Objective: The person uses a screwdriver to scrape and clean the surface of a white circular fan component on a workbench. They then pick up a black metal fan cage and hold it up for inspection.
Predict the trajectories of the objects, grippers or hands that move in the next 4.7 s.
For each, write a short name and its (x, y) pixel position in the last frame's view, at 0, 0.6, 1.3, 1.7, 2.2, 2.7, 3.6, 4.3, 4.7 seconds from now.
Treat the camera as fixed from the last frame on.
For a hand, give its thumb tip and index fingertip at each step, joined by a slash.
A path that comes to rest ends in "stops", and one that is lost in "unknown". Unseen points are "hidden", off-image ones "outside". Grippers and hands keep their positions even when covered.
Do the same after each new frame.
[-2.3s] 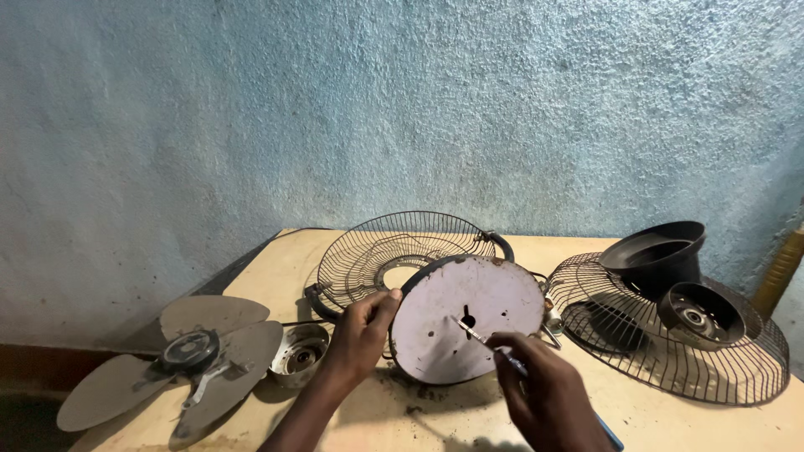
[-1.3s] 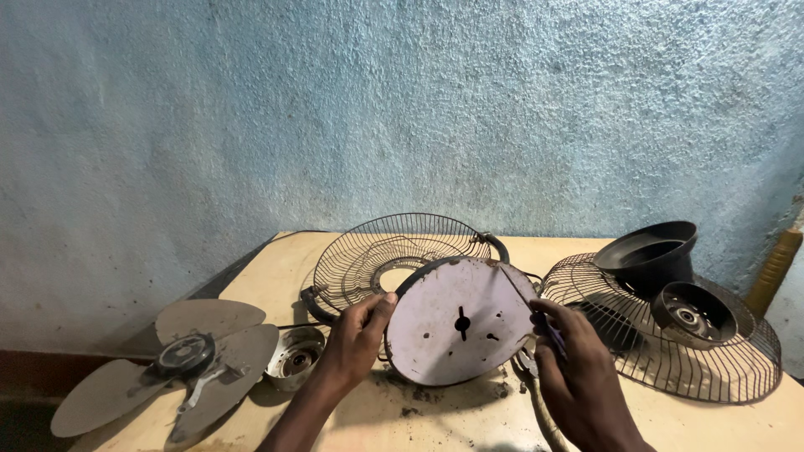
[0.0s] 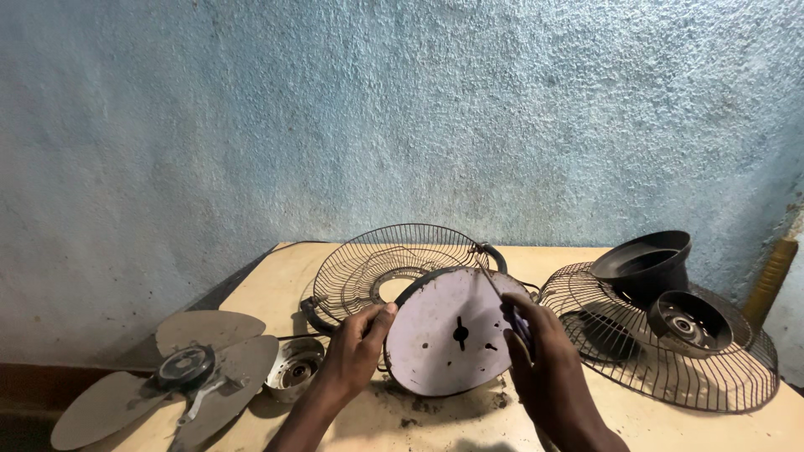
left hand: (390, 305)/(389, 331) (439, 292)/(431, 267) (444, 261)/(446, 263) (426, 261)/(427, 263) (364, 298)/(353, 296) (368, 298)/(358, 302) (436, 279)/(431, 274) (409, 268)/(404, 282) (431, 285)/(417, 285)
right hand: (506, 335)/(507, 297) (520, 335)/(523, 295) (520, 338)/(518, 293) (520, 341)/(521, 300) (519, 342)/(519, 299) (519, 345)/(523, 302) (519, 335)/(524, 302) (523, 339)/(525, 312) (521, 341)/(520, 313)

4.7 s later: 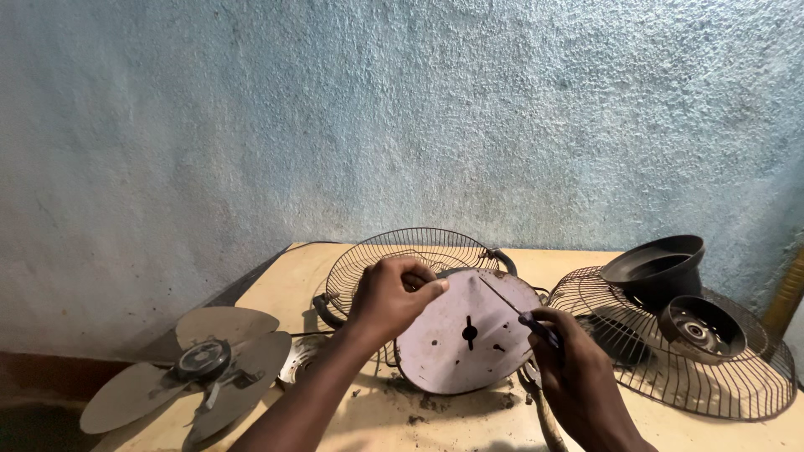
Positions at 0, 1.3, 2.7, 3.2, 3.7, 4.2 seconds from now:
screwdriver with dark blue handle: (523, 318) (498, 344) (515, 352) (506, 355) (500, 362) (495, 363)
left hand: (445, 286)/(431, 287) (429, 299)/(438, 287) (427, 297)/(433, 285) (429, 296)/(431, 284) (418, 332)/(395, 332) (425, 335)/(400, 337)
right hand: (534, 344)/(533, 317) (515, 363)/(505, 335) (541, 359)/(523, 348) (522, 368)/(519, 353) (509, 377)/(512, 355) (504, 377)/(502, 360)

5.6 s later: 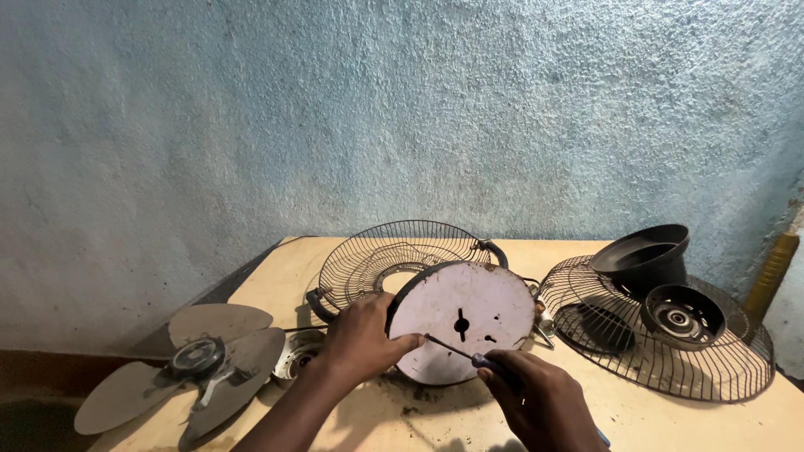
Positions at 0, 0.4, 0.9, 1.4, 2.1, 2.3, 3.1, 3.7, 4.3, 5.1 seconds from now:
screwdriver with dark blue handle: (476, 359) (476, 360) (475, 362) (475, 364) (479, 361) (477, 359) (475, 362) (473, 362) (469, 367) (457, 364)
left hand: (421, 342)/(391, 318) (420, 344)/(387, 318) (421, 343)/(389, 316) (420, 346)/(387, 309) (417, 330)/(391, 320) (416, 319)/(389, 320) (418, 344)/(390, 322) (418, 342)/(390, 317) (416, 343)/(388, 316) (420, 337)/(392, 314)
right hand: (485, 375)/(487, 355) (486, 377)/(487, 357) (485, 378)/(485, 357) (480, 379)/(485, 364) (483, 376)/(490, 360) (484, 374)/(489, 358) (492, 379)/(486, 359) (487, 381)/(483, 364) (480, 386)/(477, 367) (461, 376)/(460, 360)

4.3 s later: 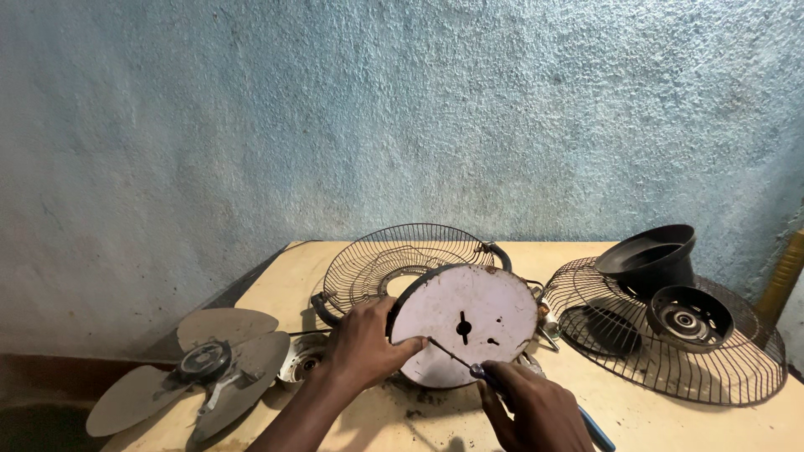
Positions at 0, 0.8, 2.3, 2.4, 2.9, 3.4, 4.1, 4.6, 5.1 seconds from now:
screwdriver with dark blue handle: (474, 369) (462, 366) (461, 364) (460, 363) (461, 363) (460, 365) (459, 363) stops
left hand: (421, 345)/(393, 318) (424, 339)/(396, 317) (424, 346)/(399, 285) (423, 346)/(398, 286) (425, 345)/(398, 286) (422, 346)/(408, 292) stops
right hand: (485, 388)/(482, 369) (465, 379)/(465, 362) (463, 369)/(461, 360) (464, 376)/(460, 357) (463, 370)/(463, 370) (463, 373)/(459, 356) (467, 373)/(466, 373) (450, 368)/(445, 355) (480, 399)/(456, 358)

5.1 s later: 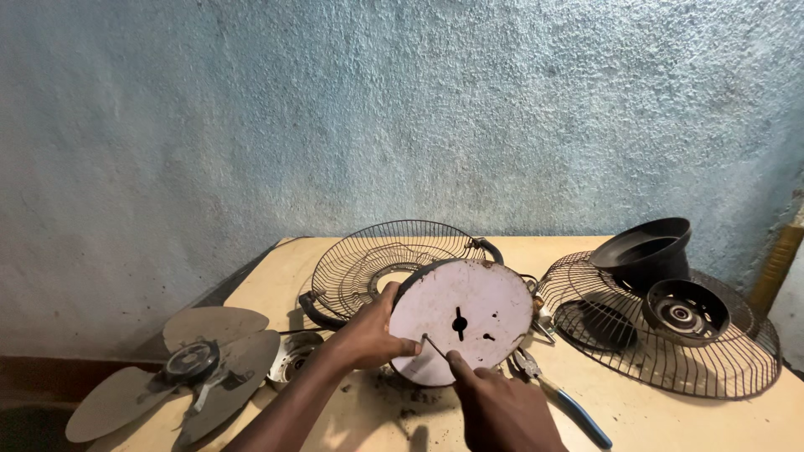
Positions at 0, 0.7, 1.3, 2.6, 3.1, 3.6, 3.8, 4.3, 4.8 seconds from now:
screwdriver with dark blue handle: (448, 360) (486, 369) (473, 364) (463, 368) (464, 367) (463, 369) (460, 367) (458, 364) (454, 366)
right hand: (475, 396)/(451, 355) (486, 385)/(492, 367) (472, 373)/(470, 360) (465, 382)/(462, 365) (466, 380)/(461, 363) (463, 381)/(458, 362) (456, 376)/(453, 355) (460, 371)/(452, 360) (442, 372)/(434, 345)

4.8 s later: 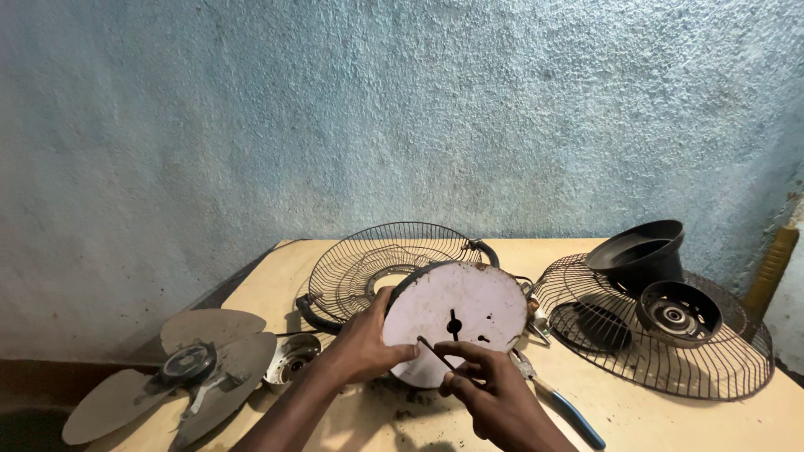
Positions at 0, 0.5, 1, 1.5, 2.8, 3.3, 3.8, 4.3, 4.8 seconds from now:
left hand: (415, 355)/(396, 290) (420, 328)/(388, 291) (404, 288)/(402, 287) (404, 286)/(410, 290) (413, 291)/(401, 281) (413, 294)/(407, 283) (414, 293)/(404, 282) (415, 293)/(406, 281) (418, 345)/(393, 276)
right hand: (438, 373)/(431, 346) (445, 377)/(437, 357) (446, 372)/(438, 357) (450, 375)/(439, 351) (445, 375)/(441, 357) (445, 373)/(441, 351) (444, 375)/(439, 351) (444, 375)/(439, 352) (437, 381)/(432, 363)

